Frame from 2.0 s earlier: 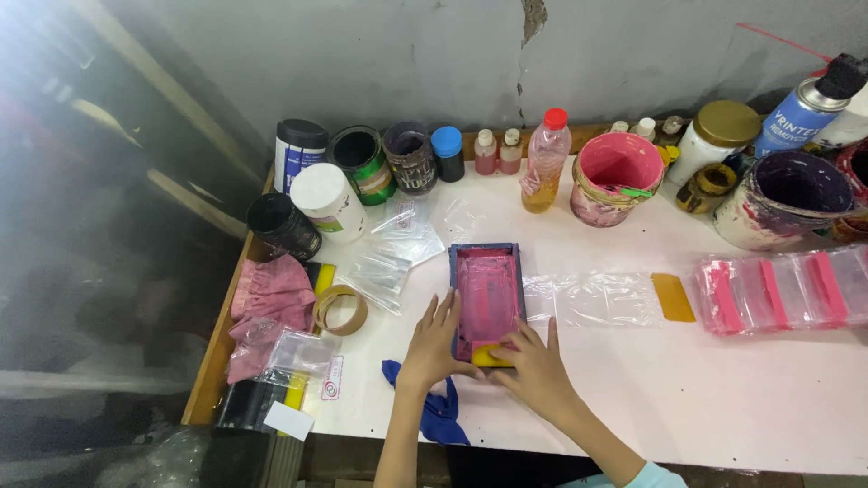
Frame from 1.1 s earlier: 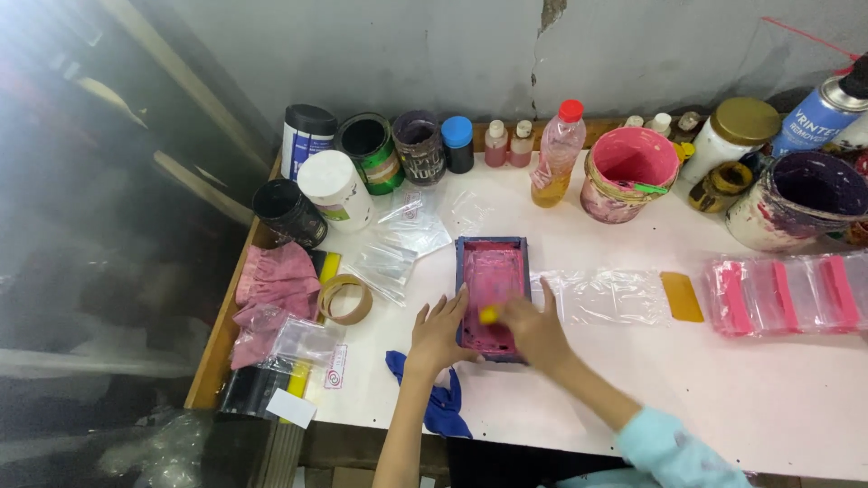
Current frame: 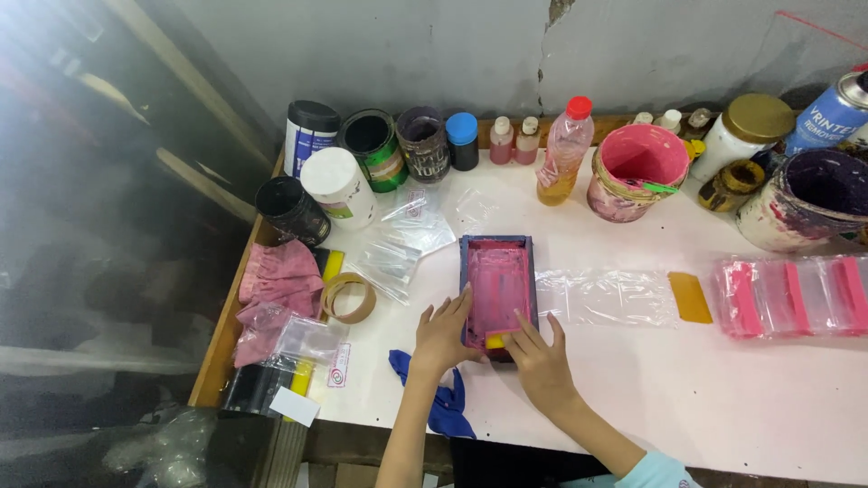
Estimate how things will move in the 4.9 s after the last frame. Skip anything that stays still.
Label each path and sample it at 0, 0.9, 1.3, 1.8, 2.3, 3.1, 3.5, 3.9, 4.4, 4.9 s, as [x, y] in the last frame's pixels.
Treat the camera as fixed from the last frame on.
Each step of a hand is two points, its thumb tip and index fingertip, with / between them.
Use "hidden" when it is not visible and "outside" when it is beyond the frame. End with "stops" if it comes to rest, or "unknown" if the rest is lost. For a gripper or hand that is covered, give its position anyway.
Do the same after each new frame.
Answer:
small yellow squeegee: [500, 342] [496, 261] [493, 253] [491, 317] [515, 313] [502, 269] [493, 315] [492, 274] [498, 258] [490, 323]
left hand: [488, 363]/[469, 286] [481, 364]/[466, 284] [478, 363]/[467, 283] [485, 362]/[465, 279] [480, 364]/[467, 283] [484, 366]/[466, 282] [480, 358]/[462, 277] [477, 363]/[464, 281] [464, 362]/[464, 282] [482, 355]/[467, 273]
right hand: [520, 348]/[505, 339] [500, 265]/[497, 265] [505, 258]/[492, 253] [495, 324]/[484, 308] [521, 304]/[511, 311] [501, 277]/[501, 272] [496, 326]/[493, 322] [495, 277]/[489, 274] [498, 263]/[494, 258] [512, 336]/[488, 323]

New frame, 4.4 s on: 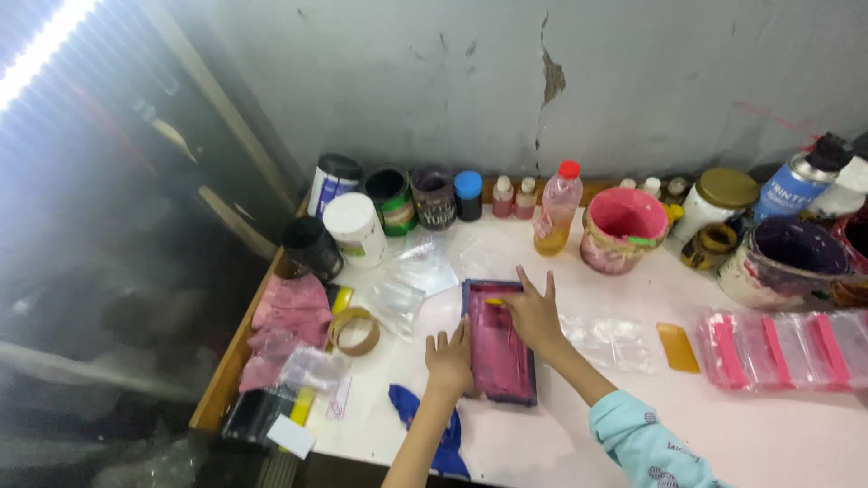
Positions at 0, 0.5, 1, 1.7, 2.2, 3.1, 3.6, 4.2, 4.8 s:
small yellow squeegee: [499, 301] [490, 363] [498, 304] [498, 310] [499, 349] [498, 316] [494, 348] [493, 304] [492, 348]
left hand: [463, 398]/[466, 320] [481, 397]/[469, 315] [469, 393]/[471, 314] [478, 398]/[470, 317] [467, 391]/[471, 314] [474, 398]/[470, 314] [482, 399]/[469, 316] [472, 396]/[467, 314] [471, 397]/[468, 316]
right hand: [499, 305]/[495, 301] [510, 376]/[488, 362] [503, 307]/[495, 304] [506, 313]/[495, 311] [514, 351]/[497, 350] [502, 322]/[498, 315] [511, 349]/[493, 343] [503, 310]/[497, 308] [499, 351]/[493, 343]

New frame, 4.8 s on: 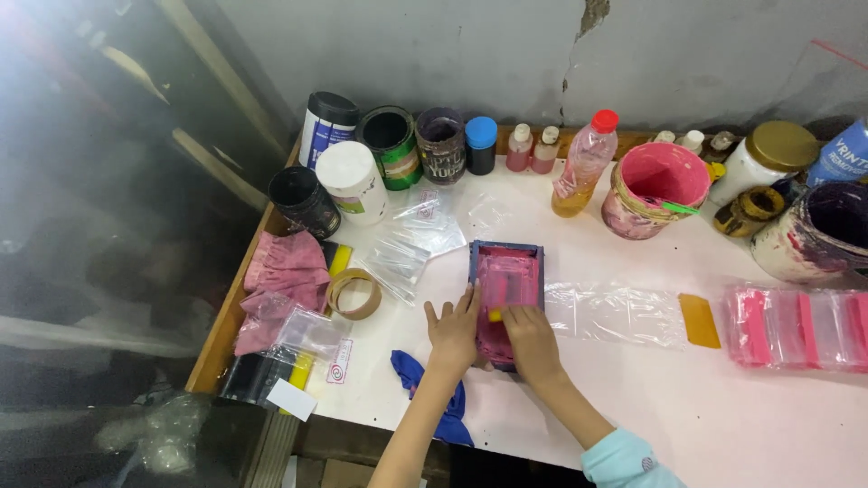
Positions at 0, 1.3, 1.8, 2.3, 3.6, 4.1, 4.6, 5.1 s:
small yellow squeegee: [500, 316] [501, 322] [501, 306] [501, 279] [503, 334] [500, 289] [508, 322] [501, 344]
left hand: [478, 370]/[477, 285] [474, 365]/[481, 286] [474, 360]/[481, 285] [490, 370]/[471, 279] [473, 351]/[479, 283] [479, 365]/[478, 282] [476, 366]/[478, 282] [480, 373]/[477, 284]
right hand: [508, 320]/[501, 311] [516, 324]/[502, 323] [511, 319]/[505, 309] [511, 287]/[502, 286] [518, 346]/[503, 337] [514, 302]/[500, 288] [528, 316]/[507, 320] [511, 353]/[499, 342]

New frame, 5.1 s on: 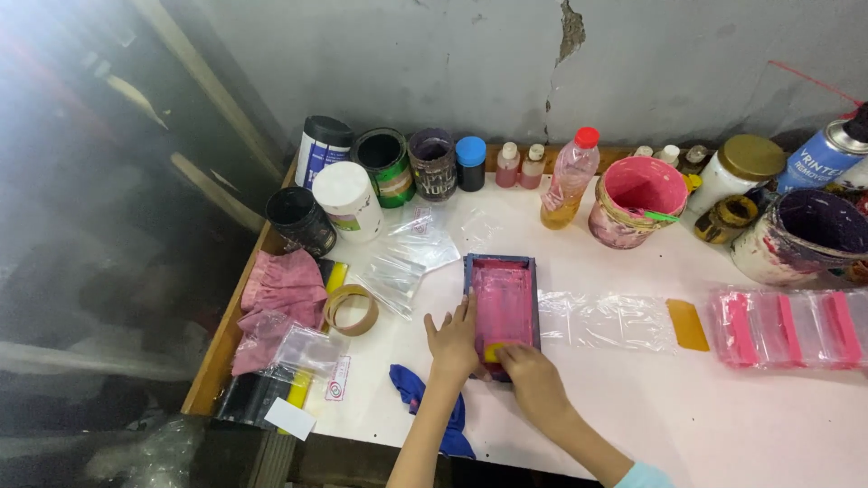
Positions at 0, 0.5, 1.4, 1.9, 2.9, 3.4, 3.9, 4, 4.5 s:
small yellow squeegee: [498, 354] [499, 274] [503, 355] [505, 270] [501, 350] [490, 311] [498, 278] [497, 280] [494, 326]
right hand: [508, 363]/[495, 353] [512, 282]/[497, 274] [513, 367]/[501, 348] [522, 281]/[506, 269] [511, 361]/[508, 351] [498, 317]/[487, 310] [510, 285]/[495, 278] [512, 288]/[496, 275] [500, 340]/[492, 327]

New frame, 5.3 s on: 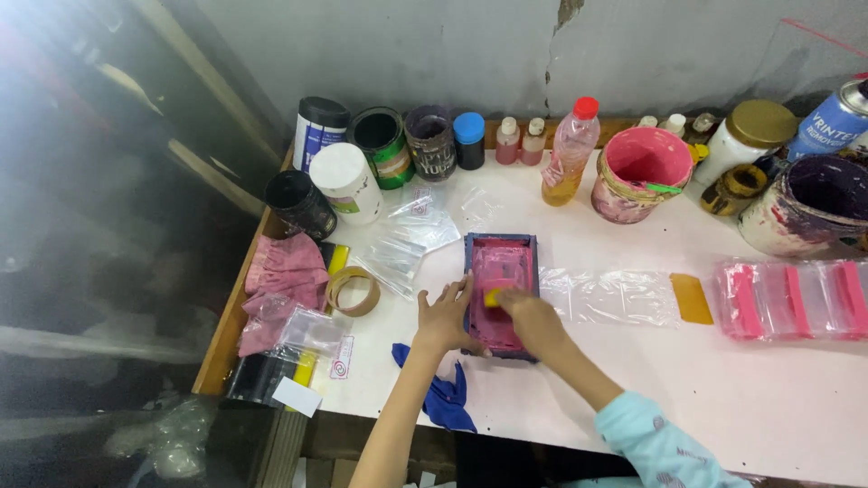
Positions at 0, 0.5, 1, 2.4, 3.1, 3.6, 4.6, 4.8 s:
small yellow squeegee: [496, 297] [499, 250] [495, 289] [490, 257] [495, 318] [502, 308] [496, 309] [494, 254]
right hand: [512, 306]/[495, 298] [512, 256]/[496, 255] [505, 297]/[496, 285] [506, 263]/[487, 254] [519, 332]/[498, 318] [509, 324]/[503, 312] [515, 312]/[501, 310] [502, 257]/[490, 254]

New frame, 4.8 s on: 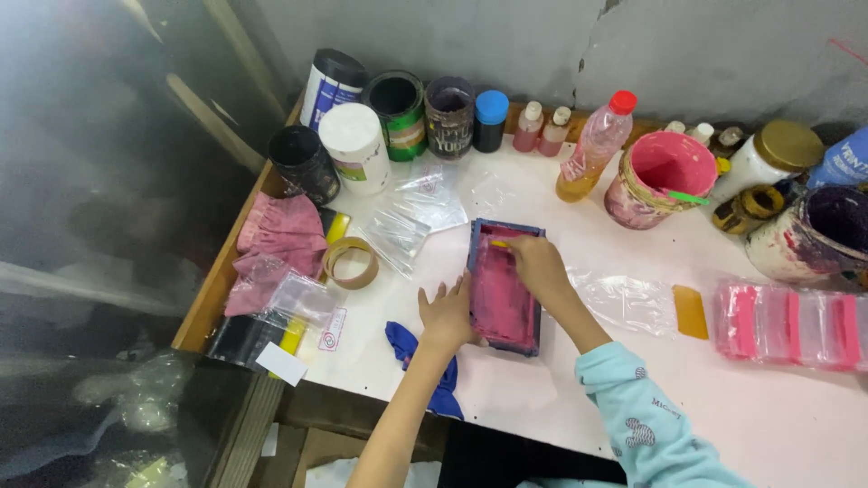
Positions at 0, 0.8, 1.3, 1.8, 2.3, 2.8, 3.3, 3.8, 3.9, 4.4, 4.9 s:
small yellow squeegee: [503, 244] [484, 309] [503, 264] [507, 247] [490, 309] [505, 261] [503, 271] [502, 280] [503, 249] [495, 292] [506, 271]
right hand: [511, 248]/[499, 244] [506, 325]/[485, 305] [520, 271]/[503, 269] [520, 251]/[503, 247] [512, 327]/[491, 306] [522, 276]/[503, 259] [522, 283]/[503, 272] [523, 294]/[503, 281] [522, 259]/[504, 249] [513, 310]/[495, 288] [526, 283]/[507, 272]

